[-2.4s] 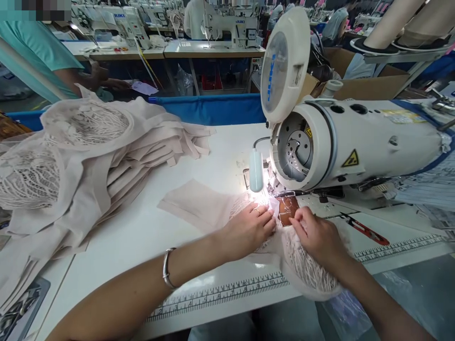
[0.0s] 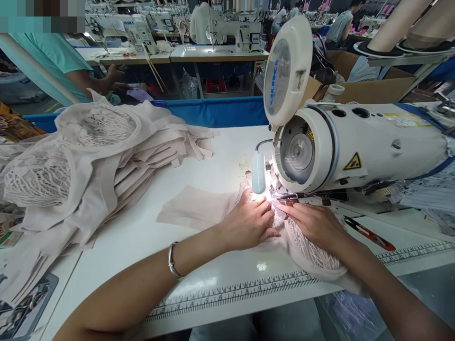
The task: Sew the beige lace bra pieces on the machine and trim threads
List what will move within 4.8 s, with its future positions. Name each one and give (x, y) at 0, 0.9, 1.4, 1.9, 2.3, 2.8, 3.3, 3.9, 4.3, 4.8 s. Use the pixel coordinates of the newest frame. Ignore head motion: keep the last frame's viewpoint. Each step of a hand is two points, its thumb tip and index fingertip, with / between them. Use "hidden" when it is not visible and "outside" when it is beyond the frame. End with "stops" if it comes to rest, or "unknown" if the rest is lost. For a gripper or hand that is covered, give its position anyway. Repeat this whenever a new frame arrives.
beige lace bra piece: (274, 227) (275, 226) (273, 217) (275, 207) (274, 204) (272, 203) stops
left hand: (281, 233)/(268, 218) (281, 234)/(270, 219) (281, 232)/(273, 206) (274, 222)/(273, 205) (256, 213)/(269, 211) (253, 208)/(266, 206) (254, 202)/(264, 203) (273, 225)/(276, 207) (269, 224)/(276, 207) (263, 219)/(273, 206)
right hand: (296, 211)/(277, 206) (305, 219)/(288, 219) (301, 208)/(282, 208) (301, 209)/(278, 201) (303, 211)/(278, 203) unknown

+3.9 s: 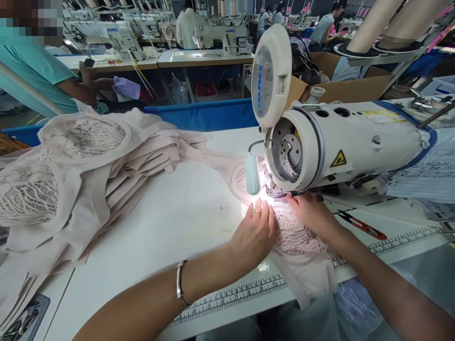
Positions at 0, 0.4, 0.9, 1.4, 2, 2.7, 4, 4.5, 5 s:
beige lace bra piece: (267, 207) (265, 206) (266, 205) (260, 207) (253, 203) (246, 197) (245, 194) (240, 194) (238, 191)
left hand: (271, 224)/(272, 206) (266, 223)/(272, 206) (260, 218)/(269, 205) (252, 204)/(266, 201) (272, 222)/(270, 226) (272, 216)/(263, 218) (266, 217)/(267, 217) (264, 215)/(262, 217) (270, 221)/(259, 211)
right hand: (288, 199)/(286, 199) (290, 204)/(276, 201) (291, 206)/(274, 202) (288, 206)/(273, 202) (288, 207)/(275, 204) (291, 207)/(273, 207) unknown

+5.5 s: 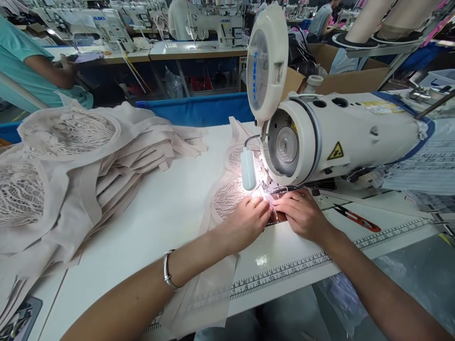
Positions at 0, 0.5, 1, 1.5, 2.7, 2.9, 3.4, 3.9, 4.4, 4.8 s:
beige lace bra piece: (235, 184) (230, 176) (226, 169) (225, 163) stops
left hand: (263, 218)/(270, 210) (254, 204)/(266, 202) (252, 195)/(257, 193) (235, 182)/(224, 155) (241, 190)/(238, 172) stops
right hand: (283, 205)/(274, 210) (286, 203)/(271, 204) (286, 205)/(271, 206) (328, 180)/(323, 176) (322, 174)/(320, 168) (317, 173)/(321, 165) (309, 170)/(313, 163) (307, 175)/(311, 168) (330, 179)/(324, 172) (337, 182)/(330, 166)

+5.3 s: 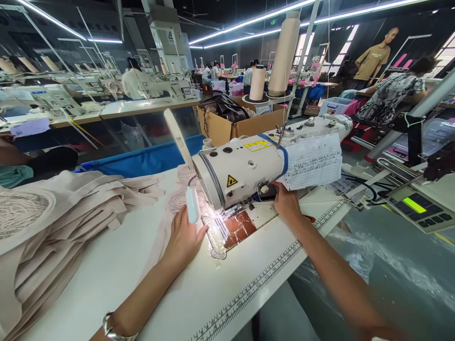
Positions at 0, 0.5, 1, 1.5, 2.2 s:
right hand: (279, 192)/(271, 181) (279, 193)/(269, 185) (281, 196)/(272, 199) (275, 195)/(267, 189) (273, 192)/(267, 186)

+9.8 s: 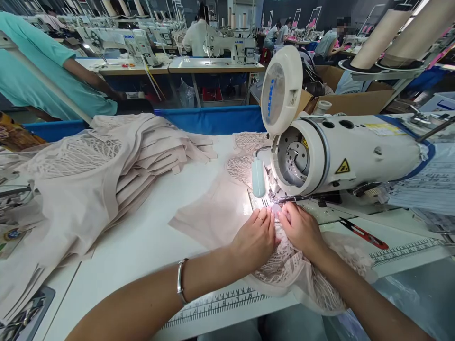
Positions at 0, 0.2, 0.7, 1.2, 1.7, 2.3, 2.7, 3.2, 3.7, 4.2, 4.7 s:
beige lace bra piece: (293, 265) (295, 266) (296, 266) (295, 265) (297, 264) (289, 257) (284, 249) (277, 239) (279, 238) (277, 236) (275, 232)
left hand: (280, 236)/(274, 215) (281, 236)/(275, 215) (280, 235)/(276, 211) (279, 233)/(275, 210) (278, 233)/(274, 214) (263, 225)/(267, 225) (274, 232)/(266, 224) (273, 233)/(269, 233) (283, 245)/(271, 235) (283, 245)/(269, 223) (280, 240)/(273, 217)
right hand: (281, 210)/(285, 219) (279, 208)/(281, 215) (280, 216)/(274, 208) (280, 213)/(273, 205) (285, 212)/(279, 207) (283, 213)/(273, 207) (285, 218)/(280, 214) (294, 223)/(297, 228) (289, 216)/(275, 206) (290, 215)/(276, 209) (291, 215)/(277, 211)

